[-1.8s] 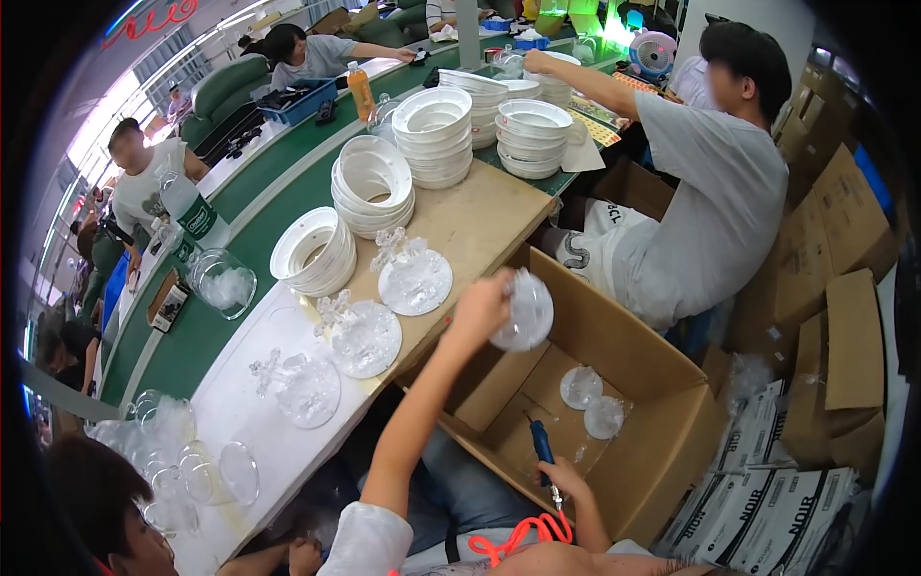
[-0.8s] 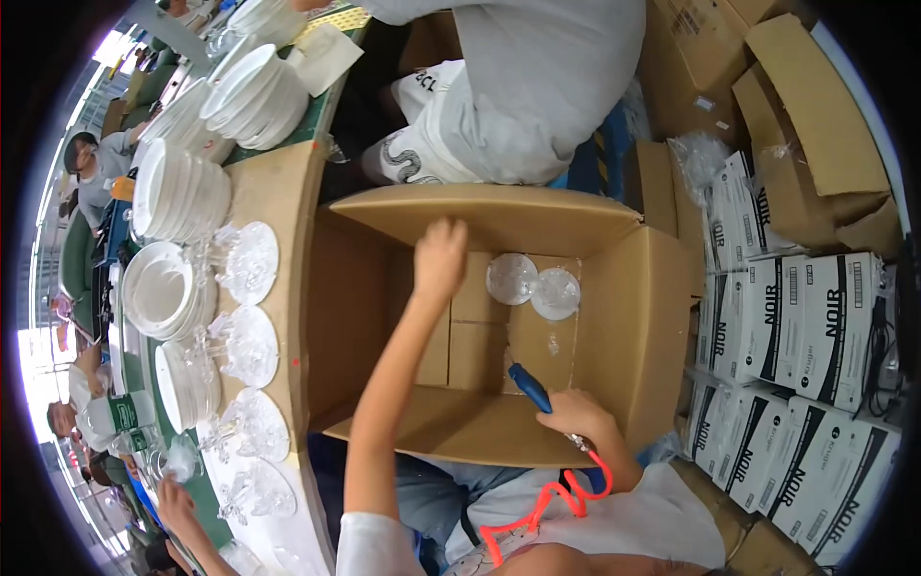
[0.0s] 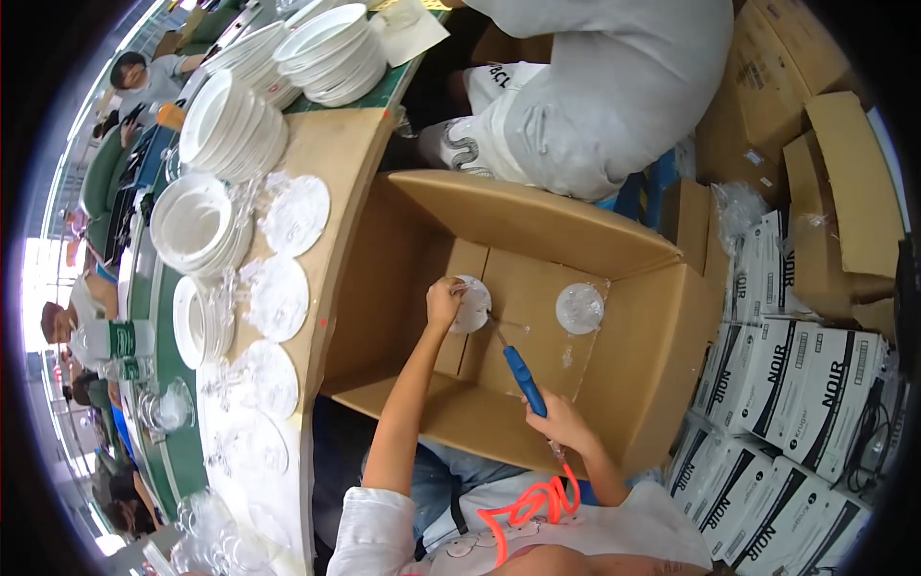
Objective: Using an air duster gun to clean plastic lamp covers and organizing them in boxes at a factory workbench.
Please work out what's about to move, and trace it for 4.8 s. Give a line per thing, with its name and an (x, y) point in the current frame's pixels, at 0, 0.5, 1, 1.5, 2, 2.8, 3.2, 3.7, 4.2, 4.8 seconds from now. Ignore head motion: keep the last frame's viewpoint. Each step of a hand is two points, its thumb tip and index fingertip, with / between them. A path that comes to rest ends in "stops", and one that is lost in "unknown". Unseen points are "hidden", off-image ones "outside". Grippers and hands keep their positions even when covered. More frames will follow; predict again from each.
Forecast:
blue air duster gun with orange coiled hose: (525, 380) (513, 390) (506, 373) (500, 382) (506, 375) (486, 380) (487, 383) (505, 365) (523, 365) (511, 356)
clear plastic lamp cover: (468, 304) (448, 302) (427, 291) (407, 288) (425, 303) (423, 300) (436, 295) (423, 277) (433, 282) (453, 282)
left hand: (463, 287)/(462, 280) (439, 288)/(435, 280) (416, 281)/(405, 275) (408, 292)/(398, 270) (437, 298)/(437, 285) (421, 290)/(418, 283) (420, 289)/(416, 274) (404, 284)/(403, 277) (454, 306)/(458, 294) (467, 315)/(470, 302)
right hand: (529, 413)/(532, 403) (520, 421)/(521, 407) (514, 406)/(516, 393) (512, 416)/(515, 401) (519, 405)/(516, 395) (497, 410)/(498, 391) (500, 415)/(502, 395) (513, 398)/(517, 385) (534, 398)/(535, 385) (526, 389)/(529, 371)

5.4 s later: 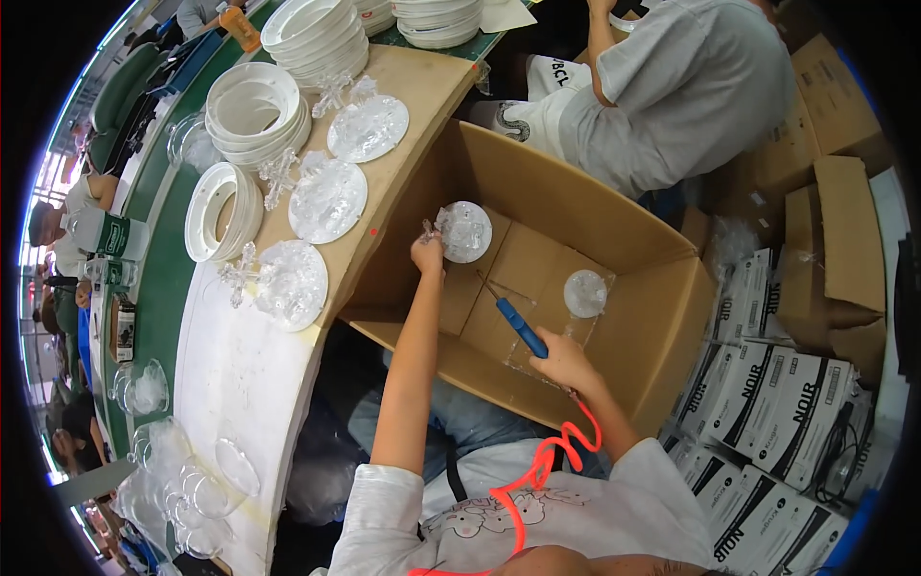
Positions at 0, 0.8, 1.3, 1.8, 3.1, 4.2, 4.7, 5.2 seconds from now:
blue air duster gun with orange coiled hose: (522, 328) (539, 304) (572, 335) (599, 340) (582, 348) (539, 352) (550, 384) (544, 361)
clear plastic lamp cover: (462, 232) (472, 252) (312, 372) (251, 379) stops
clear plastic lamp cover: (586, 294) (586, 294) (586, 294) (586, 294) (527, 293) (460, 260) (431, 246) (452, 257)
left hand: (437, 232)/(436, 230) (454, 237)/(449, 220) (251, 403)/(224, 386) (193, 392)/(166, 405) (510, 292)/(518, 273) (447, 246)/(444, 238) (439, 263)/(443, 246) (434, 250)/(434, 236)
right hand: (533, 362)/(537, 347) (549, 339)/(551, 322) (565, 366)/(562, 355) (586, 371)/(583, 356) (573, 377)/(572, 365) (543, 386)/(542, 374) (555, 417)/(555, 401) (552, 394)/(553, 378)

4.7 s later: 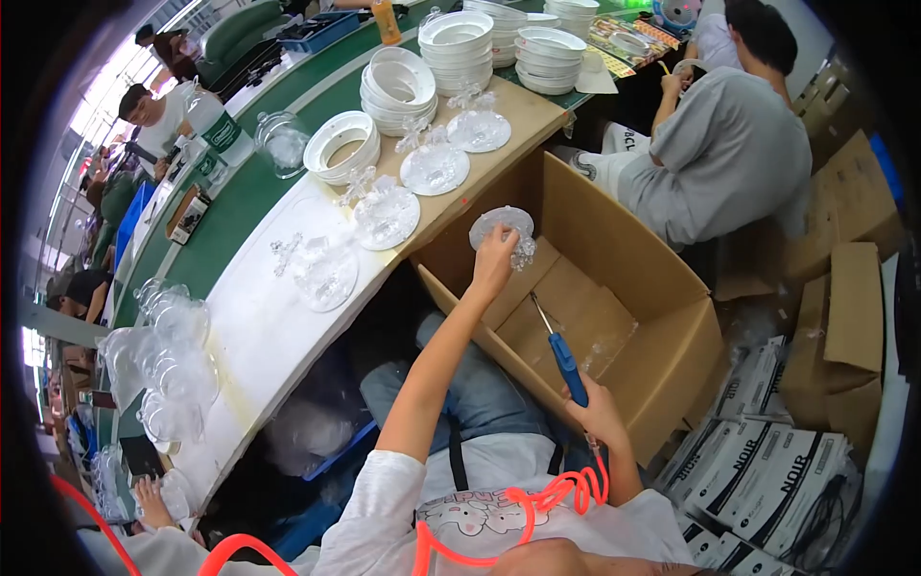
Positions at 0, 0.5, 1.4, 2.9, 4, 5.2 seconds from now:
blue air duster gun with orange coiled hose: (568, 370) (568, 349) (574, 344) (588, 328) (626, 380) (581, 368)
clear plastic lamp cover: (504, 233) (513, 255) (520, 260) (515, 264) (537, 227) (508, 267)
left hand: (504, 251)/(512, 238) (501, 246)/(504, 236) (505, 255)/(504, 245) (516, 272)/(523, 263) (525, 226)/(534, 204) (494, 249)/(488, 240)
right hand: (566, 400)/(569, 389) (569, 378)/(572, 368) (578, 375)/(584, 364) (589, 360)/(590, 347) (615, 411)/(618, 397) (585, 396)/(589, 386)

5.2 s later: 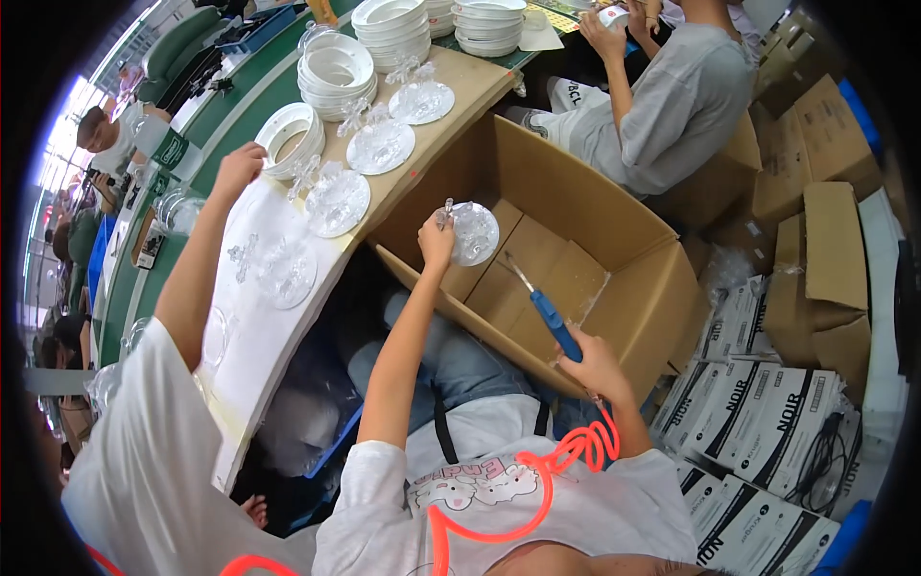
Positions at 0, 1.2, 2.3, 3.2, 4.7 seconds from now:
blue air duster gun with orange coiled hose: (555, 325) (519, 304) hidden (527, 295) (515, 393)
clear plastic lamp cover: (471, 233) (435, 227) (437, 228) (445, 232) (419, 226)
left hand: (453, 217)/(446, 210) (415, 218)/(411, 207) (424, 222)/(421, 207) (432, 236)/(446, 212) (404, 237)/(411, 209)
right hand: (562, 353)/(566, 343) (529, 339)/(532, 323) unknown

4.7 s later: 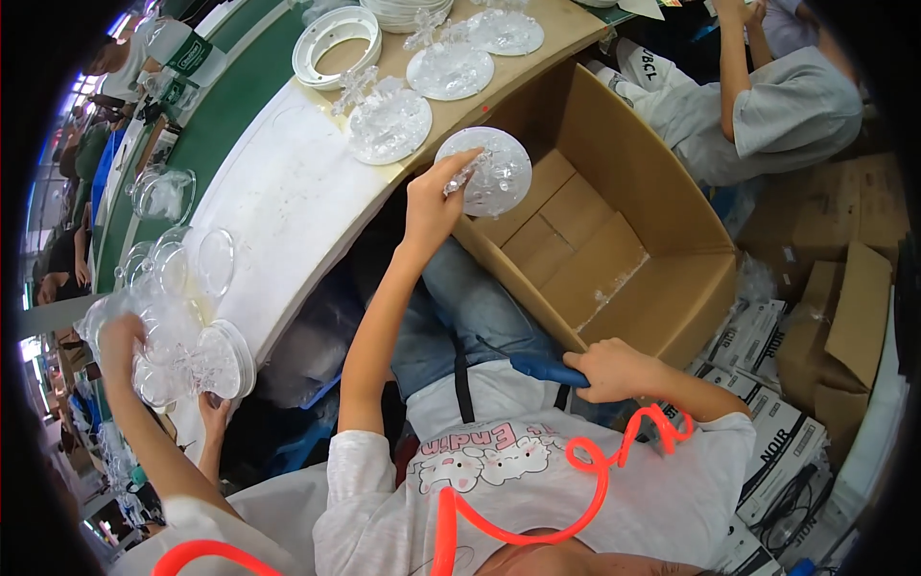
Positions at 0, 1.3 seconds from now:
blue air duster gun with orange coiled hose: (548, 370) (550, 329)
left hand: (463, 180)/(479, 150) (477, 163)/(483, 144)
right hand: (585, 391)/(582, 372) (577, 359)/(582, 333)

